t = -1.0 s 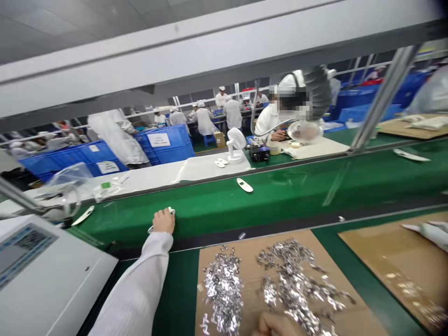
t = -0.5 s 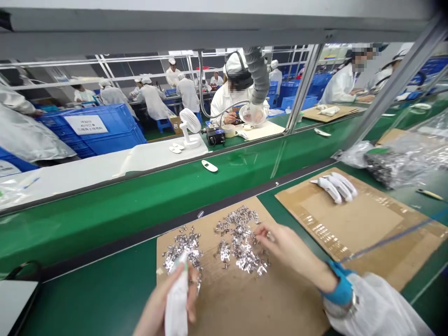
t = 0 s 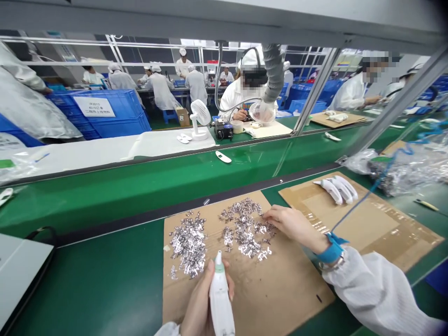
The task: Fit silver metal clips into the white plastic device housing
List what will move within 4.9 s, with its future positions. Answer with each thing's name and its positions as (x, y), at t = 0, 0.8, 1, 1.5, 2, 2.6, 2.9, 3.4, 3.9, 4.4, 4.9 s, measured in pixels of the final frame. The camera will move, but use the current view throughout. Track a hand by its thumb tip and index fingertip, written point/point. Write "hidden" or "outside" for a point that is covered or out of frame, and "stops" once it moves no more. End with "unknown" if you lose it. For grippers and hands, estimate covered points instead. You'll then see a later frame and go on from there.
small silver metal clip: hidden (221, 286) (222, 285) (224, 283) (223, 285) (224, 296) (224, 295) (223, 294) (221, 290) hidden hidden
small silver metal clip: hidden hidden hidden hidden hidden hidden (207, 238) (212, 236) (206, 254) (210, 279) (211, 282)
left hand: (213, 259)/(228, 266) (207, 263)/(223, 263) (206, 264)/(223, 264) (206, 265)/(221, 264) (206, 267)/(222, 262) (211, 266)/(226, 263) (210, 263)/(225, 259) (211, 264)/(225, 261) (207, 263)/(223, 271) (206, 263)/(219, 262) (206, 264)/(220, 262)
right hand: (269, 219)/(263, 221) (227, 287)/(227, 288) (229, 290)/(228, 290) (233, 287)/(233, 291) (234, 289)/(230, 293) (224, 240)/(223, 244) (211, 236)/(213, 239) (217, 235)/(215, 237) (211, 260)/(206, 256) (218, 278)/(215, 277) (221, 278)/(220, 281)

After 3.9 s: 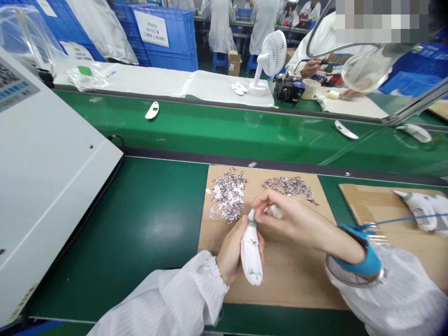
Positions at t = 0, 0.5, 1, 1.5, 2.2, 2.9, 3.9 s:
white plastic device housing: (251, 250) (256, 253) (257, 254) (259, 260) (254, 247) stops
small silver metal clip: (254, 209) (250, 230) (250, 233) (250, 235) (250, 238) stops
screwdriver with pale yellow handle: hidden hidden hidden hidden (280, 231) (273, 237) (281, 232)
left hand: (245, 216)/(260, 229) (247, 216)/(255, 219) (247, 217)/(258, 221) (252, 223)/(255, 231) (244, 216)/(255, 222) (249, 215)/(257, 224) (248, 218)/(254, 226)
right hand: (258, 215)/(253, 210) (257, 233)/(256, 231) (259, 234)/(261, 237) (262, 239)/(256, 243) (363, 170)/(345, 235) (346, 225)/(328, 269) (328, 195)/(320, 239)

